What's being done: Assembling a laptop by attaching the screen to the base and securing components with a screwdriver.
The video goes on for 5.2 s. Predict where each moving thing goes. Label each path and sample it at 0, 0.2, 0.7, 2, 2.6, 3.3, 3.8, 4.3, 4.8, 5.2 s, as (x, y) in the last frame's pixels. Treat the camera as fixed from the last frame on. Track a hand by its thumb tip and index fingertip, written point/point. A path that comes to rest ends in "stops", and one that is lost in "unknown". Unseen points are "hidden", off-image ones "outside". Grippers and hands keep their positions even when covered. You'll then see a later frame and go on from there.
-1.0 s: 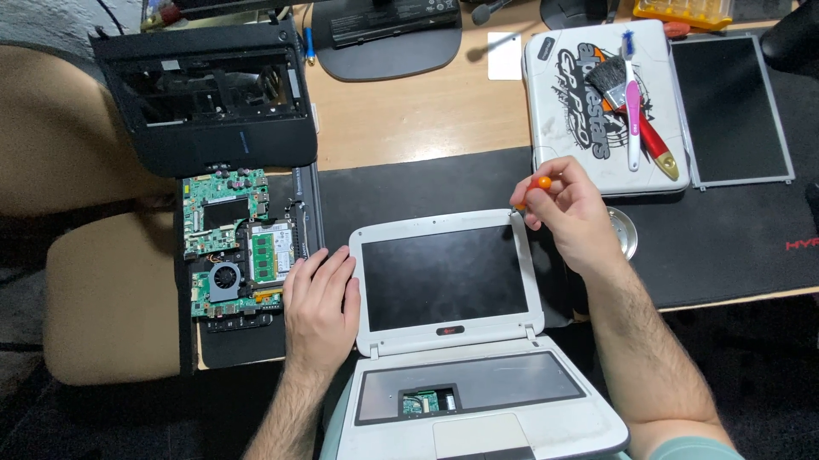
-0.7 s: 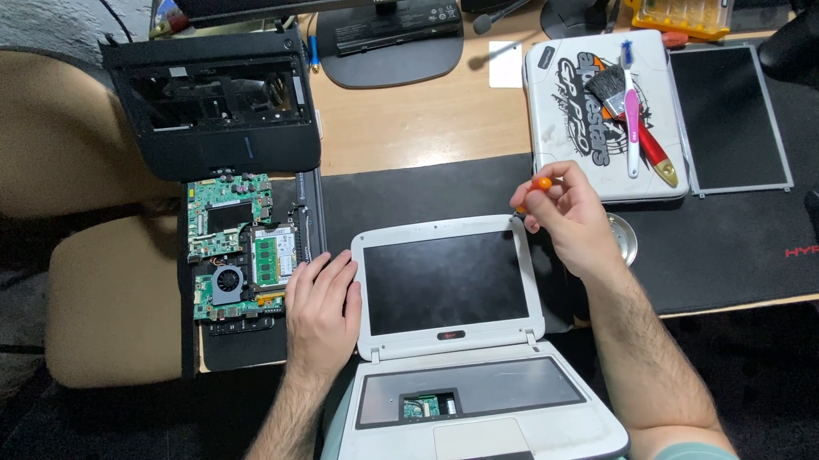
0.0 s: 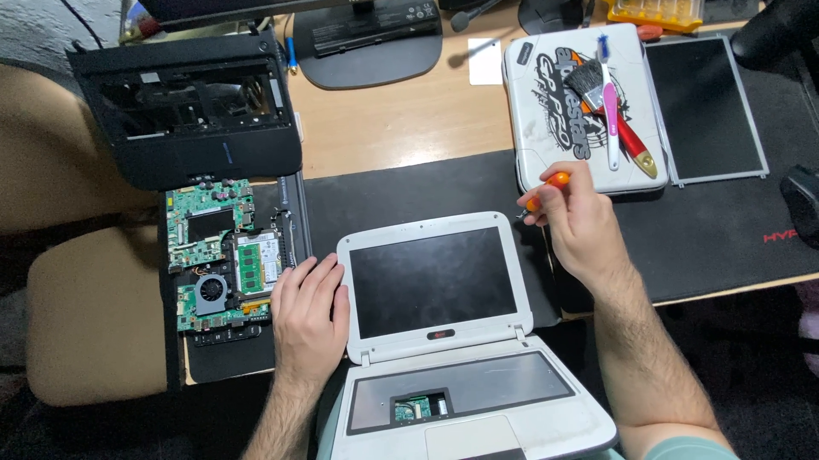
white laptop: (444, 349) (444, 349) (444, 349) (443, 345) (444, 338) (444, 332) stops
orange-red screwdriver: (544, 193) (536, 198) (640, 231) (590, 281) (612, 264) (589, 259) (489, 210) (348, 189) (345, 197) (340, 202)
left hand: (341, 287)/(341, 267) (341, 288)/(341, 267) (340, 288)/(340, 268) (344, 333)/(349, 313) (334, 330)/(340, 302) (349, 320)/(353, 293) (346, 289)/(355, 282) (348, 273)/(348, 258) stops
right hand: (547, 182)/(545, 181) (531, 191)/(536, 187) (604, 229)/(617, 220) (581, 282)/(548, 289) (605, 266)/(563, 274) (584, 261)/(547, 267) (463, 230)/(453, 219) (348, 204)/(327, 170) (341, 210)/(322, 180) (333, 204)/(319, 171)

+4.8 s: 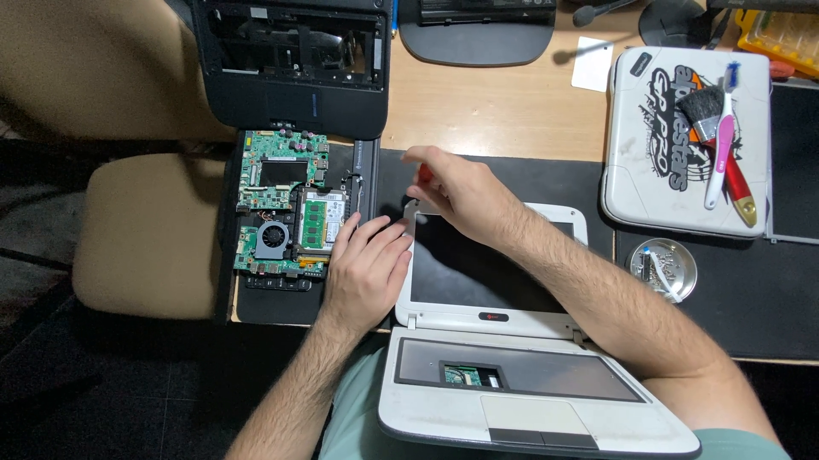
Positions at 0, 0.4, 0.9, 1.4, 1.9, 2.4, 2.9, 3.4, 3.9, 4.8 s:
orange-red screwdriver: (424, 176) (420, 181) (417, 174) (417, 184) (417, 177) (416, 181) (416, 176) (418, 176) (417, 170) (784, 271)
left hand: (410, 252)/(413, 238) (410, 252)/(411, 238) (409, 251)/(412, 237) (408, 250)/(411, 239) (408, 250)/(411, 238) (409, 251)/(411, 239) (409, 250)/(411, 238) (410, 251)/(411, 239) (409, 250)/(411, 238) (408, 281)/(414, 278)
right hand: (416, 189)/(406, 154) (413, 182)/(406, 145) (424, 154)/(398, 155) (412, 168)/(403, 167) (425, 151)/(396, 160) (417, 159)/(403, 158) (421, 153)/(398, 164) (415, 165)/(405, 155) (426, 149)/(400, 152) (752, 259)/(740, 263)

